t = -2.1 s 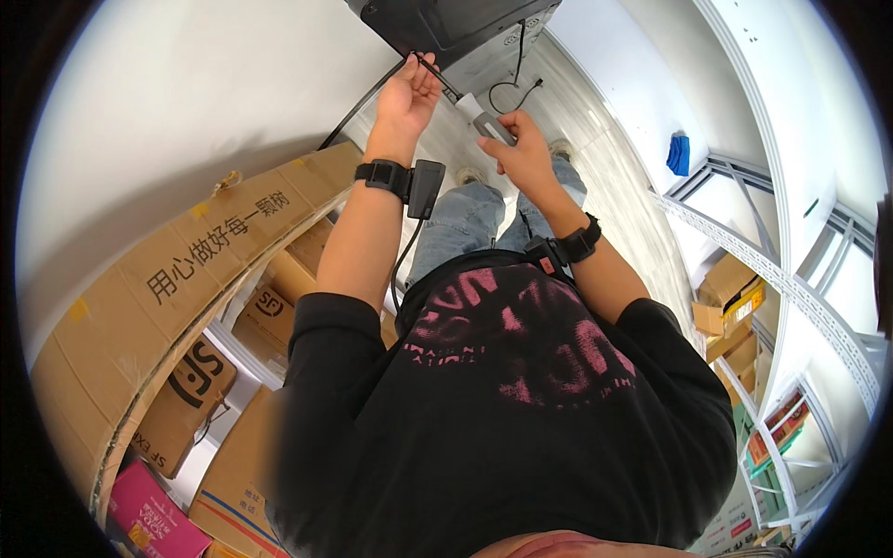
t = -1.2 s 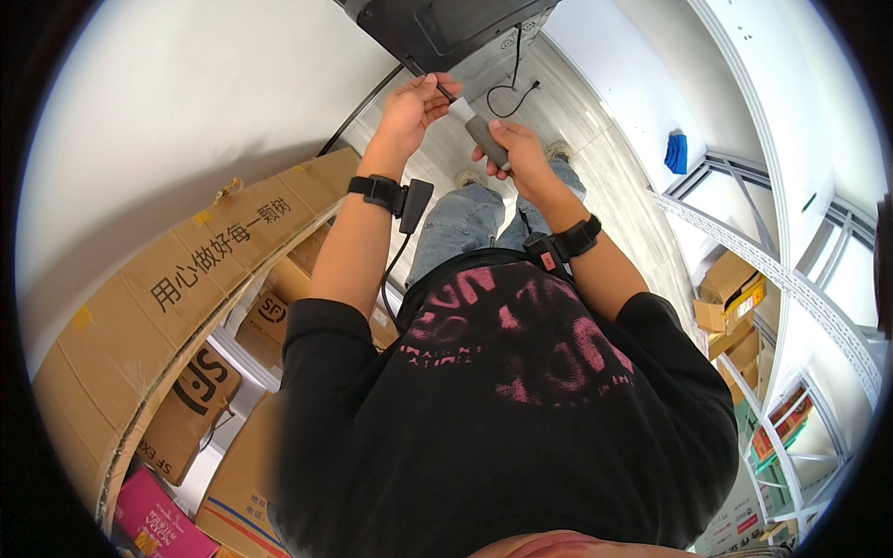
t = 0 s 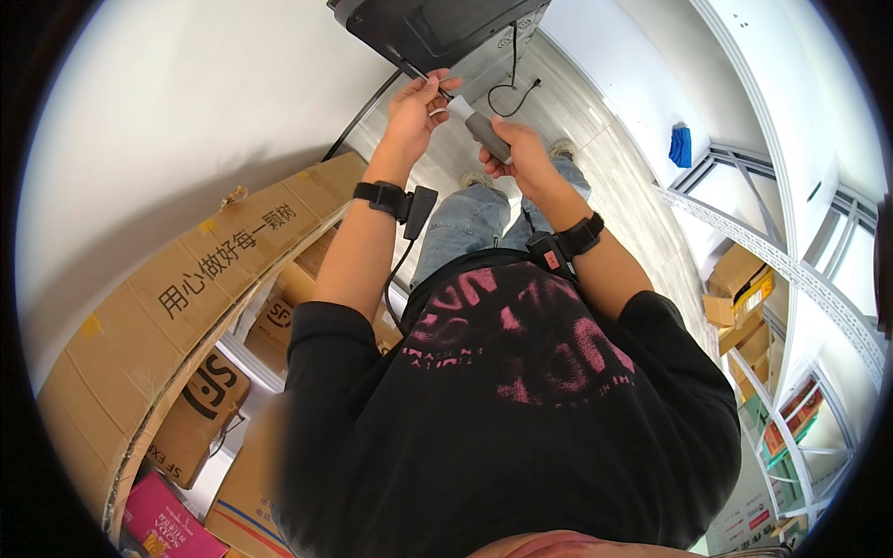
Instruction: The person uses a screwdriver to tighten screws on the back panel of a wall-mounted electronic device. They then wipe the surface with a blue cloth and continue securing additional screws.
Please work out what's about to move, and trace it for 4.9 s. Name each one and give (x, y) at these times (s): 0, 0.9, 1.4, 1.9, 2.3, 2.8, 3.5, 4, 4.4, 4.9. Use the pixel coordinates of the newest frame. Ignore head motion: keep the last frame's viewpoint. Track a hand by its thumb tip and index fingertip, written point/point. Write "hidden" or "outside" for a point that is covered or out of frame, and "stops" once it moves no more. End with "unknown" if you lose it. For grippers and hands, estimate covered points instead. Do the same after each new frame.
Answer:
gray-handled screwdriver: (467, 114) (468, 115) (465, 114) (468, 117) (514, 122) (711, 158) (731, 109) (670, 52) (572, 67) (521, 126)
small screw: hidden hidden hidden hidden hidden (741, 17) (734, 13) outside (485, 38) (451, 94)
left hand: (436, 75)/(444, 79) (431, 76)/(439, 75) (422, 72)/(425, 65) (423, 71)/(423, 61) (472, 65)/(477, 58) (695, 51)/(689, 44) (721, 9)/(714, 6) outside (465, 50)/(474, 52) (440, 102)/(449, 103)
right hand: (491, 118)/(482, 135) (484, 129)/(483, 134) (484, 124)/(485, 130) (488, 129)/(485, 133) (521, 146)/(525, 134) (711, 181)/(710, 175) (733, 131)/(733, 125) (687, 79)/(683, 66) (601, 84)/(593, 68) (539, 144)/(541, 128)

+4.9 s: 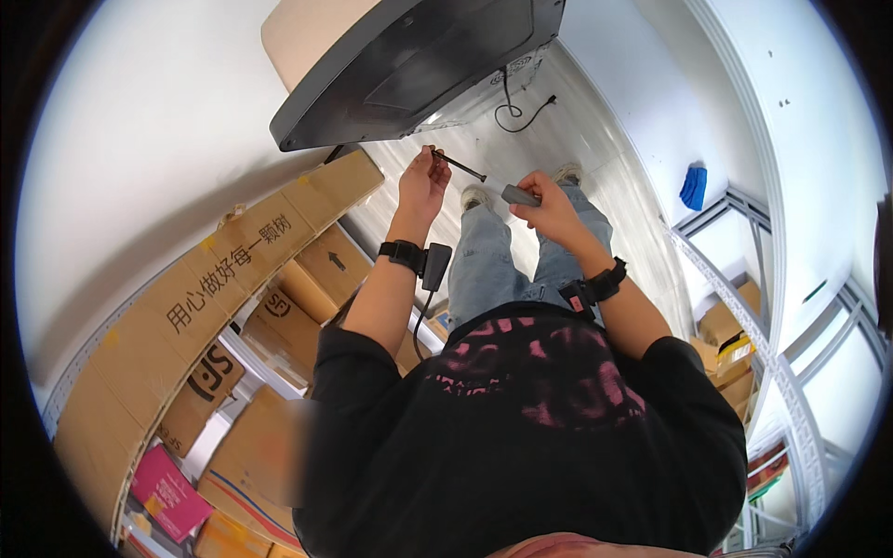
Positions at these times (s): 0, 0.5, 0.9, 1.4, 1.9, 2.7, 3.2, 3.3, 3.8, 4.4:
gray-handled screwdriver: (498, 188) (458, 200) (454, 188) stops
small screw: (430, 148) (412, 142) (409, 135) stops
left hand: (423, 148)/(433, 149) (410, 142)/(417, 142) (409, 132)/(417, 134) (405, 133)/(394, 124) stops
right hand: (513, 210)/(520, 191) (464, 223)/(475, 211) (459, 210)/(469, 201) (463, 209)/(477, 195) (466, 203)/(483, 189) (485, 199)/(495, 195) (492, 198)/(494, 197) (490, 197)/(489, 199) (485, 201)/(483, 201) (471, 202)/(474, 203)

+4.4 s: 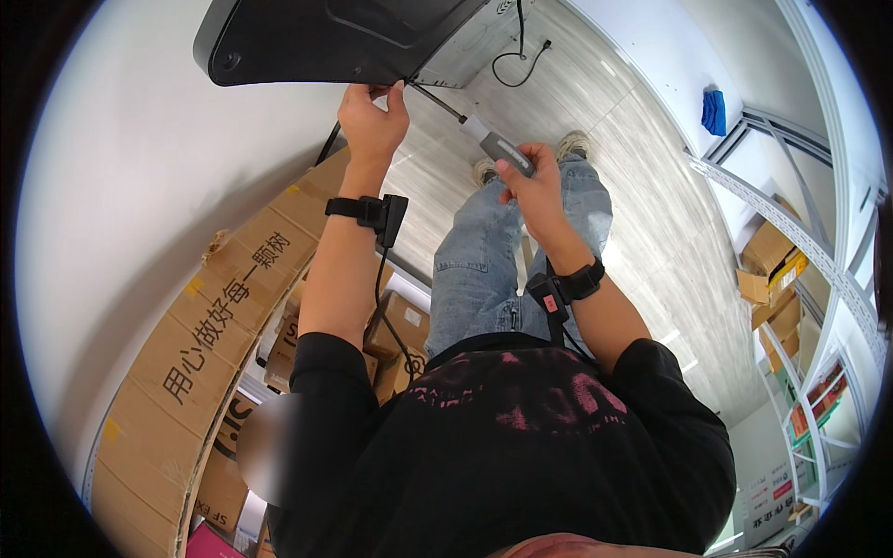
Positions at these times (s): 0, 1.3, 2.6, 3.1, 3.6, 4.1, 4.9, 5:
gray-handled screwdriver: (477, 131) (540, 161) (814, 120) (817, 121) (798, 58) (747, 39) (626, 36) (619, 27)
right hand: (508, 150)/(508, 154) (577, 172)/(564, 191) (821, 151)/(818, 141) (821, 153)/(821, 142) (813, 94)/(806, 78) (771, 75)/(763, 60) (647, 66)/(648, 49) (642, 60)/(642, 44)

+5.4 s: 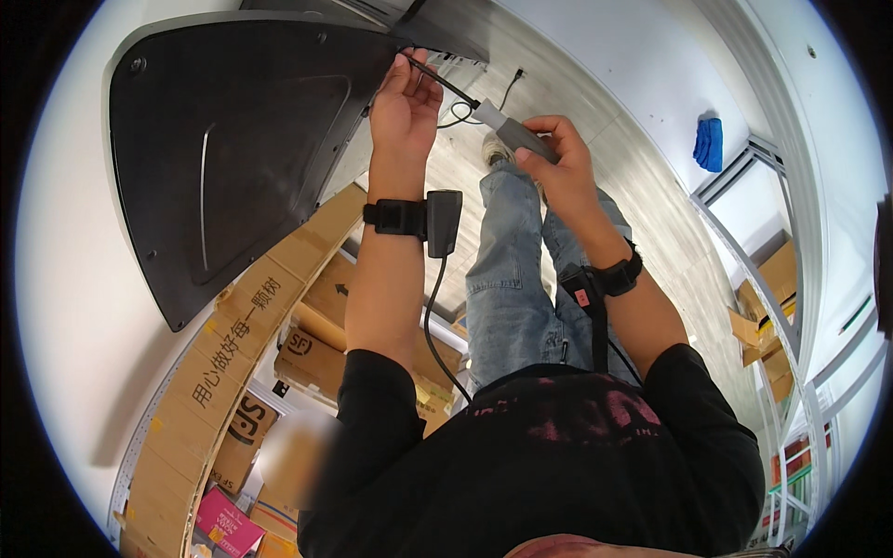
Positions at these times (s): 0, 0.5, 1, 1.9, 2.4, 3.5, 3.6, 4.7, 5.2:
gray-handled screwdriver: (491, 116) (487, 109) (486, 102) (486, 103) (487, 102) (509, 130) (511, 130) (426, 183) (419, 184)
left hand: (396, 59)/(407, 54) (395, 56)/(406, 52) (415, 60)/(420, 51) (412, 55)/(421, 49) (417, 51)/(419, 51) (430, 61)/(424, 53) (430, 63)/(424, 55) (362, 147)/(365, 139) (360, 149)/(363, 135)
right hand: (518, 152)/(525, 127) (515, 143)/(520, 120) (525, 126)/(541, 105) (540, 118)/(539, 121) (538, 121)/(526, 145) (555, 133)/(542, 175) (556, 134)/(543, 175) (461, 206)/(472, 207) (454, 205)/(464, 209)

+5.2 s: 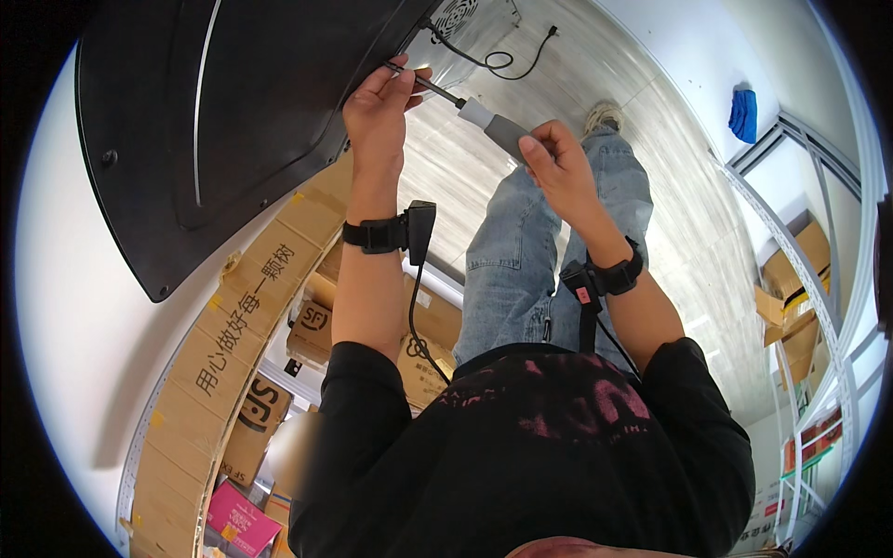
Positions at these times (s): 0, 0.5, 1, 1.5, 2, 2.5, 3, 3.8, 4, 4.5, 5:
gray-handled screwdriver: (479, 114) (480, 115) (481, 114) (481, 114) (480, 111) (475, 115) (477, 116) (478, 113) (476, 116) (563, 120) (750, 204)
left hand: (408, 72)/(409, 58) (414, 68)/(412, 56) (414, 69)/(412, 57) (413, 67)/(413, 57) (409, 64)/(413, 57) (408, 62)/(410, 55) (410, 64)/(411, 56) (409, 64)/(410, 55) (409, 64)/(410, 55) (413, 71)/(410, 58) (465, 107)/(465, 80)
right hand: (522, 140)/(528, 147) (525, 136)/(524, 151) (528, 132)/(527, 150) (516, 150)/(525, 141) (517, 141)/(529, 136) (521, 141)/(521, 143) (516, 143)/(517, 147) (509, 152)/(525, 131) (512, 158)/(525, 135) (587, 167)/(572, 150) (734, 264)/(745, 230)

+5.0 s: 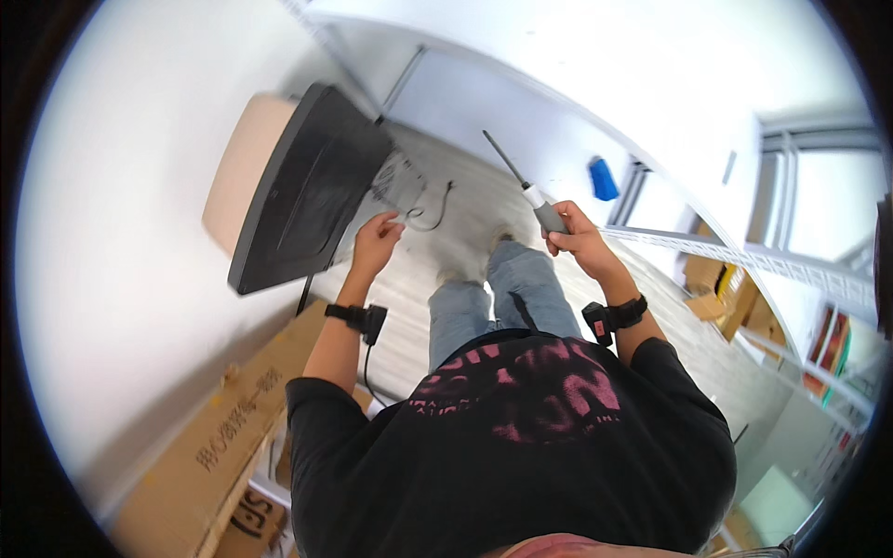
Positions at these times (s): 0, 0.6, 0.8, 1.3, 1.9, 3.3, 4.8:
gray-handled screwdriver: (536, 199) (686, 156) (682, 136) (670, 129) (674, 129) hidden hidden
blue cloth: (603, 179) hidden hidden hidden hidden (599, 179) (420, 258)
left hand: (401, 225)/(399, 212) (652, 143)/(647, 134) (679, 133)/(667, 124) (668, 128)/(652, 118) (667, 143)/(656, 125) (537, 188)/(539, 185) (404, 257)/(390, 246)
right hand: (552, 234)/(552, 217) (688, 176)/(678, 182) (680, 159)/(677, 164) (672, 151)/(679, 152) (676, 158)/(691, 147) (597, 176)/(616, 164) (428, 241)/(415, 221)

